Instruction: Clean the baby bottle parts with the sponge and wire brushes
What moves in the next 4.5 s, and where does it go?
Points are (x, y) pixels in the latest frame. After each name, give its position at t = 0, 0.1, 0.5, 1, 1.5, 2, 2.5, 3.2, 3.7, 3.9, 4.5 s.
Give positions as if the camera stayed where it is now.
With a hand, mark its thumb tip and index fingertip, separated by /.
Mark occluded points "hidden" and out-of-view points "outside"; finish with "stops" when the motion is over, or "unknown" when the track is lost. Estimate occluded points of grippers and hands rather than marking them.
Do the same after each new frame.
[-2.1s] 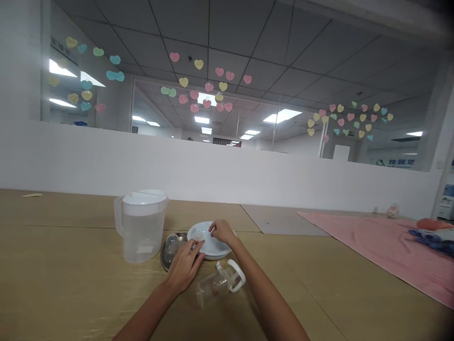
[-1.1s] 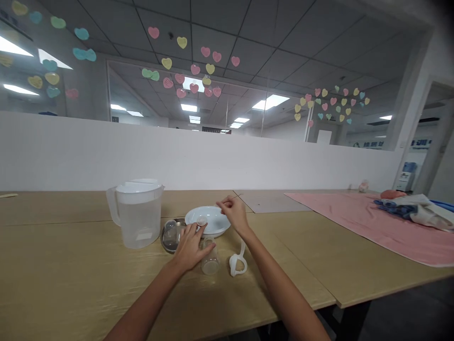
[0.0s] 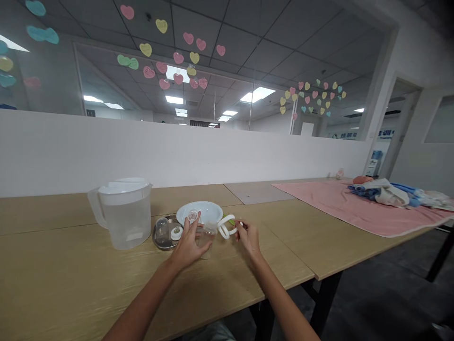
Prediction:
white bottle handle ring: (226, 225) (231, 218) (227, 211) (210, 219) (210, 224) stops
thin wire brush: hidden hidden (241, 242) (232, 251) (229, 251) (230, 246) (215, 223) (194, 190) stops
left hand: (210, 239)/(201, 211) (210, 240)/(201, 211) (210, 241)/(200, 211) (209, 239)/(197, 210) (209, 239)/(200, 212) (208, 238)/(201, 214) (201, 229)/(201, 215) (195, 224)/(200, 214) stops
right hand: (237, 220)/(233, 221) (240, 218)/(237, 218) (239, 215)/(238, 212) (224, 224)/(219, 218) (221, 231)/(218, 219) (222, 228)/(218, 222) (231, 213)/(228, 210) (183, 189)/(195, 200) (184, 193)/(194, 204) (185, 191)/(193, 204) (186, 189)/(192, 205)

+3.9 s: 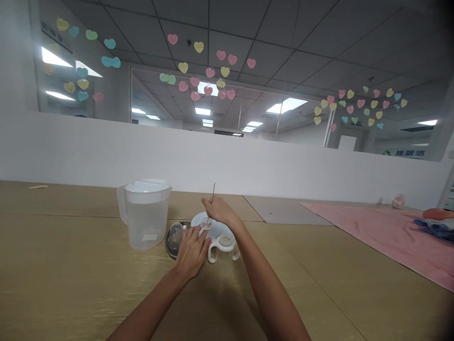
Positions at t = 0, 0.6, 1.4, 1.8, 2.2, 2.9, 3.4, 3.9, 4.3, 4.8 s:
thin wire brush: (212, 200) (212, 200) (213, 200) (211, 202) (209, 202) (209, 204) (210, 211) (206, 215) hidden hidden
right hand: (202, 199)/(209, 215) (203, 198)/(207, 216) (205, 198)/(208, 214) (204, 198)/(206, 214) (203, 199)/(206, 214) (195, 205)/(206, 218) (204, 183)/(209, 211) (202, 188)/(206, 214) (200, 201)/(202, 215) (199, 205)/(205, 208)

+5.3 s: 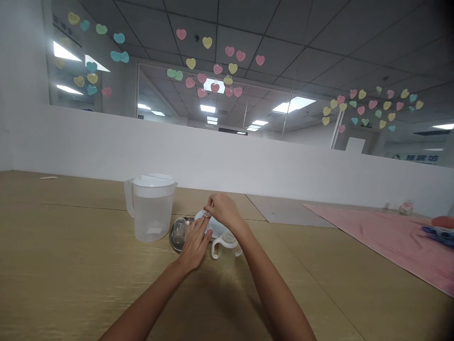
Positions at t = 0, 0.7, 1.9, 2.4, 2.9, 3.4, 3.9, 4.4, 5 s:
thin wire brush: hidden hidden (247, 199) (238, 204) (227, 209) (214, 215) stops
clear bottle straw with disc top: (207, 214) (203, 210) (214, 217) (214, 217) (223, 196) (230, 215) (228, 209) (226, 215) (228, 214)
left hand: (210, 231)/(212, 216) (209, 229)/(213, 215) (216, 236)/(218, 220) (213, 234)/(215, 218) (213, 233)/(218, 222) (223, 245)/(223, 225) (224, 246)/(227, 236) (224, 246)/(221, 226) (223, 246)/(220, 226)
right hand: (207, 206)/(209, 209) (209, 193)/(207, 192) (244, 204)/(242, 203) (212, 225)/(209, 225) (219, 202)/(216, 206) (232, 218)/(228, 218) (229, 216)/(226, 217) stops

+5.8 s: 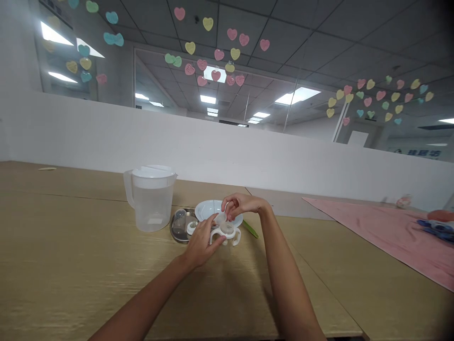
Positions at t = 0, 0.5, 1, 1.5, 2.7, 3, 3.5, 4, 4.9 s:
clear bottle straw with disc top: (222, 221) (226, 226) stops
bottle nipple with white collar: (192, 227) (192, 227) (192, 227) (192, 227) (192, 227) (192, 227) (194, 228) (193, 226) (227, 236)
left hand: (224, 236)/(219, 215) (224, 236)/(220, 215) (225, 236)/(220, 215) (224, 236)/(220, 215) (225, 236)/(221, 215) (225, 236)/(222, 216) (193, 216)/(195, 214) (194, 225)/(194, 225) (215, 233)/(218, 230)
right hand: (230, 219)/(223, 213) (229, 216)/(224, 211) (228, 220)/(224, 215) (222, 229)/(224, 215) (224, 233)/(227, 222) (223, 233)/(226, 224) (224, 224)/(227, 216) (225, 228)/(228, 217) (220, 240)/(223, 224)

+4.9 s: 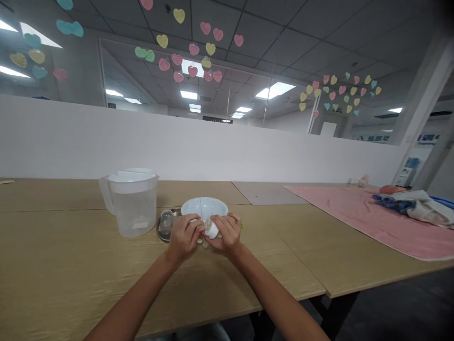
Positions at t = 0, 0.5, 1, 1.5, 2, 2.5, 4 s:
bottle nipple with white collar: (211, 229) (206, 240) (203, 245) (217, 233) (213, 218) stops
left hand: (199, 228)/(203, 225) (194, 228)/(197, 231) (191, 229)/(192, 231) (195, 226)/(199, 217) (206, 233)/(203, 232) (206, 232)/(201, 236) (211, 241)/(202, 237)
right hand: (205, 234)/(208, 218) (199, 245)/(204, 229) (196, 249)/(197, 235) (210, 235)/(219, 222) (209, 222)/(214, 214) (220, 214)/(221, 224) (208, 225)/(215, 217)

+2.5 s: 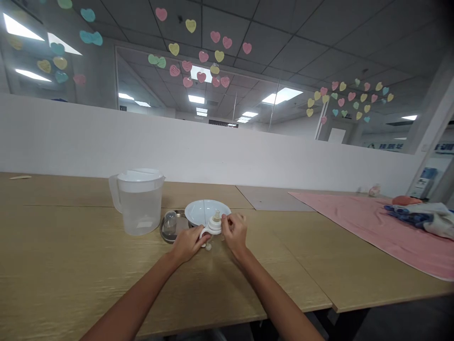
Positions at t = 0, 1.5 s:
left hand: (209, 235)/(203, 238) (213, 244)/(205, 239)
right hand: (224, 217)/(224, 227) (211, 227)/(218, 220)

